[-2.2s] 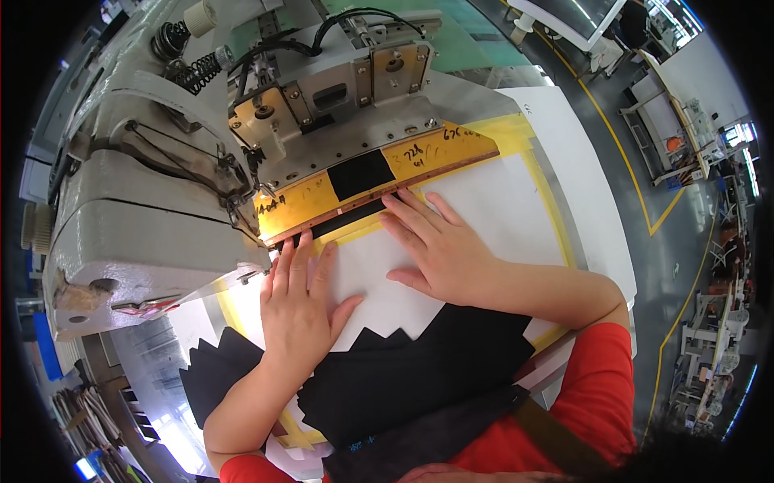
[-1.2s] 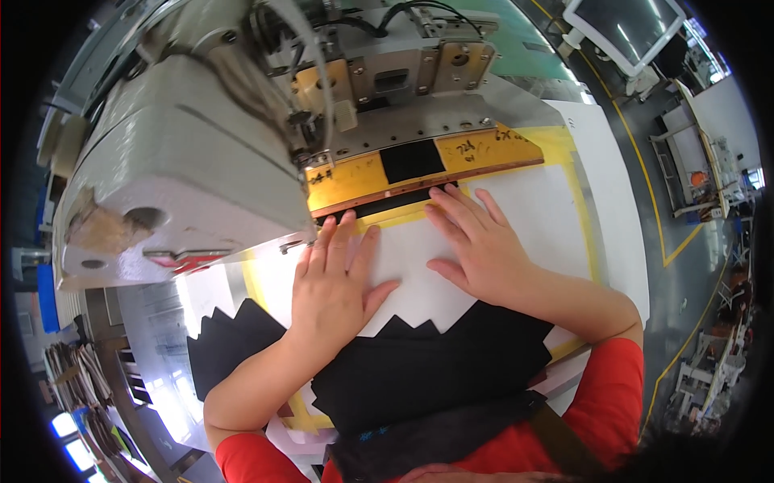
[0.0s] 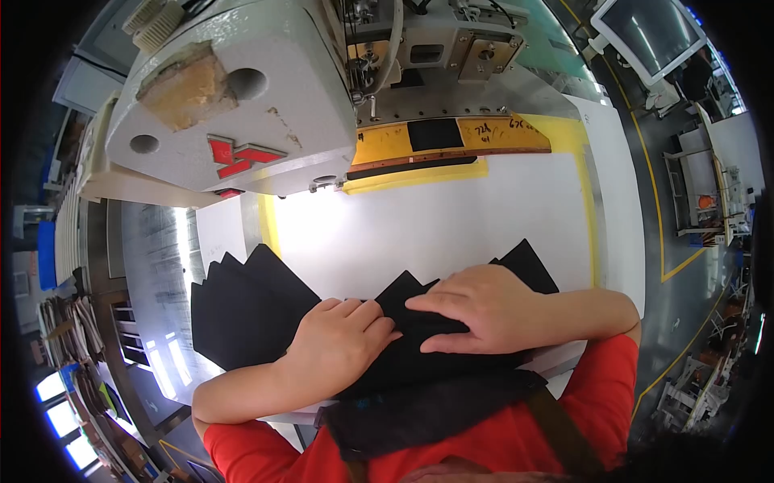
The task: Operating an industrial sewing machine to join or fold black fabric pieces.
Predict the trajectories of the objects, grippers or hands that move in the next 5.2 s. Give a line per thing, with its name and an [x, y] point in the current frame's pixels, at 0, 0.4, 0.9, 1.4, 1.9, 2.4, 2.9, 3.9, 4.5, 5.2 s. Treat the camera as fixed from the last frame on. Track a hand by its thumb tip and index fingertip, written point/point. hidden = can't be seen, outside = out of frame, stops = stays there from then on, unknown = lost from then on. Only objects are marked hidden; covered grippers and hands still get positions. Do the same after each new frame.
notched black fabric panel: [405, 326] [409, 262] [418, 225] [416, 224] [419, 212] [409, 207] [408, 212] [404, 214] [403, 214] [400, 221]
left hand: [392, 333]/[382, 325] [362, 228]/[365, 208] [388, 244]/[377, 198] [389, 246]/[375, 192] [384, 245]/[372, 188] [390, 248]/[372, 188] [395, 247]/[376, 190] [395, 249]/[378, 193] [392, 249]/[377, 192] [383, 244]/[370, 188]
right hand: [433, 329]/[417, 298] [404, 218]/[409, 207] [393, 175]/[415, 172] [394, 170]/[421, 166] [454, 163]/[481, 161] [434, 233]/[433, 185] [428, 229]/[431, 179] [426, 231]/[420, 181] stops

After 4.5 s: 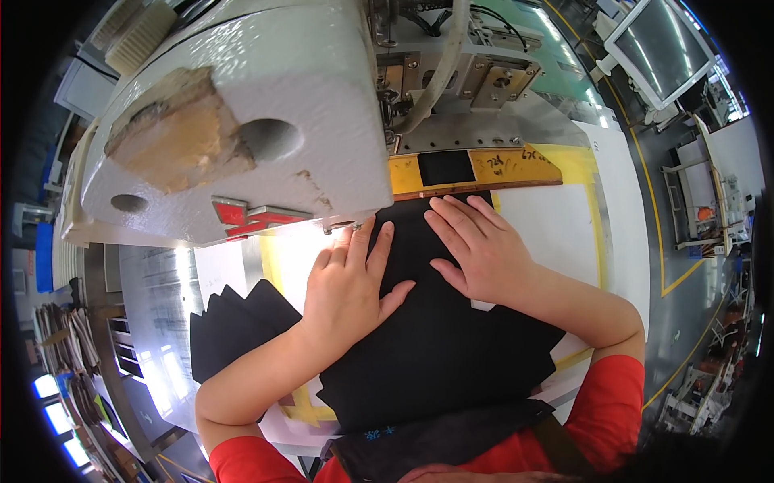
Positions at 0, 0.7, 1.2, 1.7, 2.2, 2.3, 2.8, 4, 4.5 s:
notched black fabric panel: [414, 249] [411, 257] [416, 259] [432, 259] [419, 258] [411, 253] [414, 254] [426, 237] [420, 230]
stack of small black fabric pieces: [237, 326] [237, 326] [237, 326] [237, 326] [237, 326] [237, 326] [237, 326] [232, 352] [266, 340]
left hand: [401, 284]/[387, 225] [392, 279]/[381, 222] [393, 274]/[373, 225] [438, 279]/[428, 226] [459, 270]/[450, 218] [461, 269]/[451, 216] [461, 264]/[447, 215] [184, 340]/[177, 336] [391, 333]/[385, 316]
right hand: [436, 264]/[433, 214] [434, 262]/[430, 214] [452, 258]/[448, 213] [477, 260]/[474, 217] [485, 250]/[479, 211] [489, 247]/[481, 210] [493, 242]/[482, 212] [443, 271]/[419, 241] [456, 266]/[442, 240]

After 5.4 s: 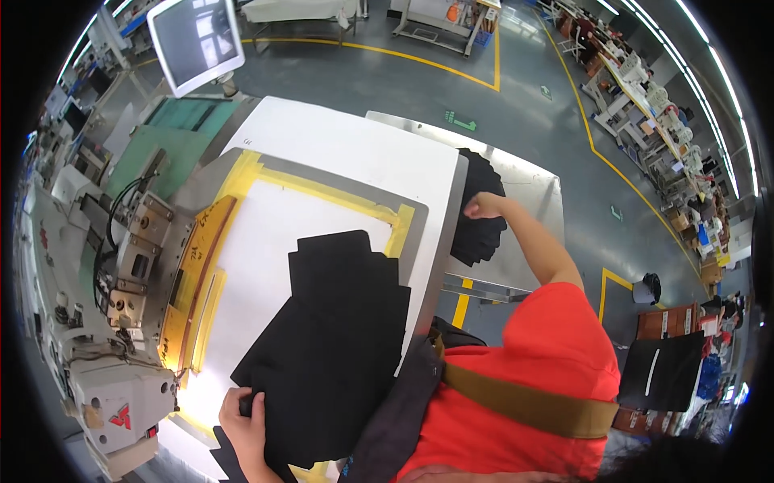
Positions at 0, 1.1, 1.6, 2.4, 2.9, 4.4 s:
small black fabric piece: hidden [213, 359] [192, 291] stops
left hand: [257, 393]/[247, 393] [217, 414]/[202, 413] [268, 350]/[219, 329] [262, 355]/[215, 335] [259, 357]/[214, 338] [261, 379]/[220, 359]
right hand: [477, 201]/[469, 200] [236, 319]/[222, 321] [256, 315]/[222, 298] [262, 320]/[226, 296] [259, 324]/[225, 298] [262, 346]/[252, 339]

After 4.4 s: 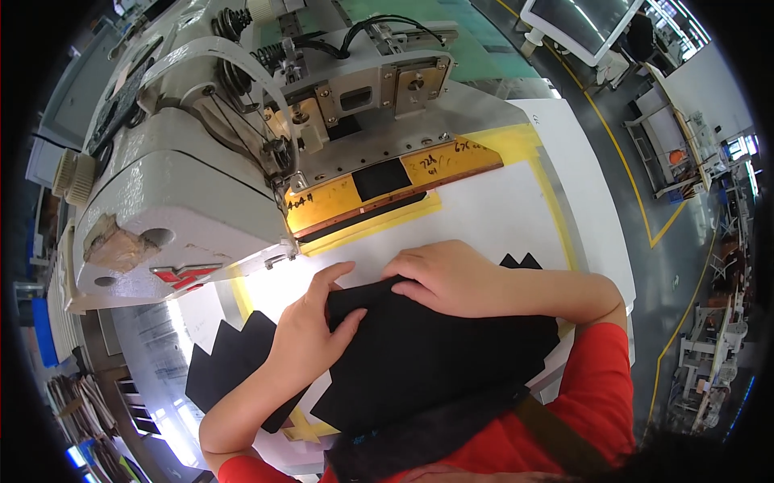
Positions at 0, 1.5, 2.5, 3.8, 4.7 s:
notched black fabric panel: [405, 332] [387, 266] [375, 267] stops
left hand: [361, 315]/[343, 264] [362, 295]/[336, 246] [365, 295]/[336, 245] [357, 289]/[330, 247] [405, 285]/[391, 236]
right hand: [397, 293]/[390, 276] [413, 205]/[423, 192] [398, 257]/[380, 227] [394, 260]/[377, 230] [439, 253]/[423, 222]

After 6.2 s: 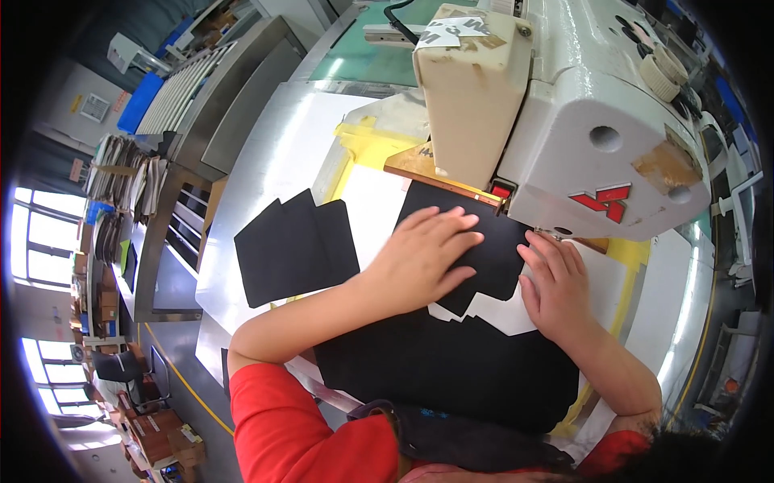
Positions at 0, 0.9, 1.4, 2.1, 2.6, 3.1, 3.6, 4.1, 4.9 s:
small black fabric piece: [523, 199] [523, 199] [499, 194] [601, 455] hidden hidden hidden hidden hidden
notched black fabric panel: [466, 248] [464, 237] [501, 234] [629, 446] hidden hidden hidden hidden hidden
small black fabric piece: [333, 242] [334, 261] [319, 201] [318, 199] [409, 263] [369, 229] [479, 208] [508, 193] [510, 187]
stack of small black fabric pieces: [284, 251] [295, 241] [283, 206] [309, 175] [295, 193] stops
left hand: [458, 264]/[467, 228] [278, 240]/[277, 218] [264, 192]/[267, 172] [302, 212]/[317, 197] [403, 246]/[399, 228] [373, 183]/[359, 170] [427, 281]/[447, 241] [444, 276]/[459, 215] [442, 264]/[460, 216]
right hand: [525, 277]/[525, 247] [458, 268]/[447, 240] [536, 285]/[543, 257] [600, 449]/[605, 443] [645, 370]/[654, 360] [419, 248]/[408, 234] [487, 262]/[507, 223] [469, 274]/[496, 225] [470, 269]/[505, 226]

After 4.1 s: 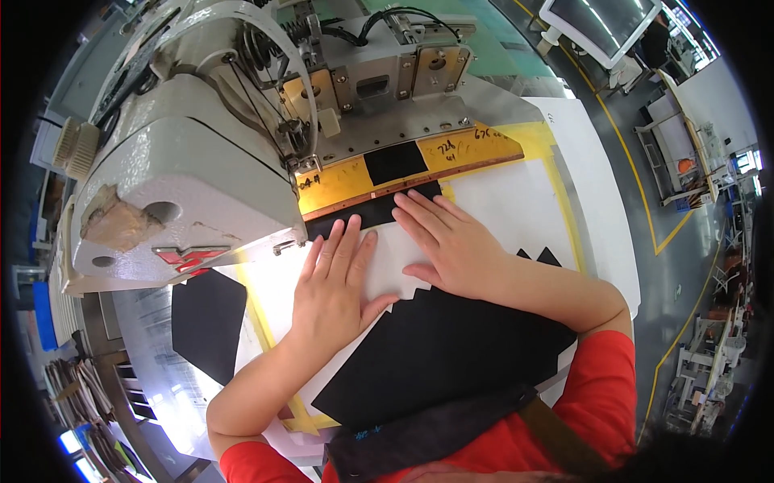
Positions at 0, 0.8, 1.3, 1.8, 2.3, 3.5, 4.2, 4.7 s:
notched black fabric panel: hidden hidden hidden hidden hidden [430, 347] [391, 288] [396, 259]
left hand: [390, 290]/[363, 228] [380, 280]/[364, 228] [380, 281]/[363, 233] [379, 284]/[357, 235] [373, 283]/[351, 233] [410, 328]/[403, 298] [332, 283]/[310, 280] [369, 288]/[349, 243]
right hand: [409, 270]/[401, 211] [407, 266]/[410, 205] [420, 259]/[419, 203] [419, 260]/[419, 205] [409, 263]/[411, 207] [446, 324]/[439, 304] [388, 243]/[393, 235] [373, 210]/[391, 201]

